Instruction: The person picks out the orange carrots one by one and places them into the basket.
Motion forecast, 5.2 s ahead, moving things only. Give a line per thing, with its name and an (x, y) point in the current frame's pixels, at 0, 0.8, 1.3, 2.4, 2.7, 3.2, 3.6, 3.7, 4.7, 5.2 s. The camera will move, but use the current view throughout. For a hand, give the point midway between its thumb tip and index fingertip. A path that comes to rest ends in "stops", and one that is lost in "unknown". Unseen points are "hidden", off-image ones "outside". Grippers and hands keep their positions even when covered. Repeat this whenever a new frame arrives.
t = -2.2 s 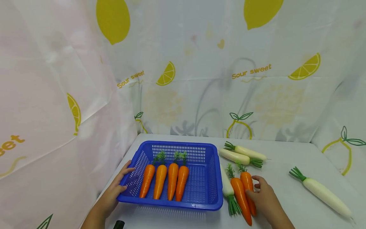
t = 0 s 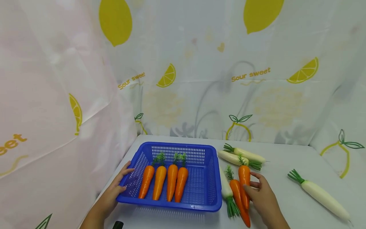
orange carrot with green top: (245, 184) (236, 182) (229, 182) (211, 178) (206, 177) (201, 174) (199, 173) (198, 173) (190, 173) (194, 184)
right hand: (244, 178) (235, 175) (229, 174) (210, 170) (205, 169) (200, 165) (196, 164) (196, 164) (189, 165) (189, 163)

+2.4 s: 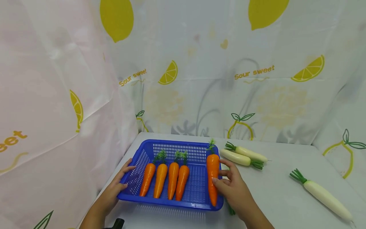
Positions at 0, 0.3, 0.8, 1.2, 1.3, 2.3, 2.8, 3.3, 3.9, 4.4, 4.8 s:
orange carrot with green top: (213, 177) (208, 176) (203, 173) (200, 172) (199, 172) (192, 172) (196, 183) stops
right hand: (212, 169) (207, 167) (201, 164) (198, 163) (197, 163) (191, 163) (190, 161) (191, 160) (199, 158) (213, 159) (221, 165)

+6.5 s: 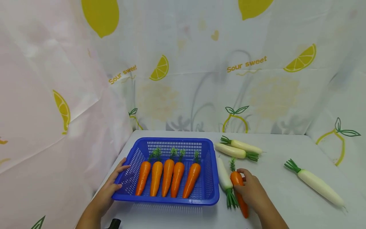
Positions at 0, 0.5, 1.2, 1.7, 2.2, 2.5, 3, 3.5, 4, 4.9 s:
orange carrot with green top: (240, 193) (240, 192) (239, 192) (238, 188) (236, 182) (233, 179) (222, 171) (213, 168) (206, 167) (201, 179)
right hand: (233, 179) (233, 178) (235, 178) (234, 174) (233, 167) (231, 163) (222, 157) (213, 153) (207, 153) (207, 153)

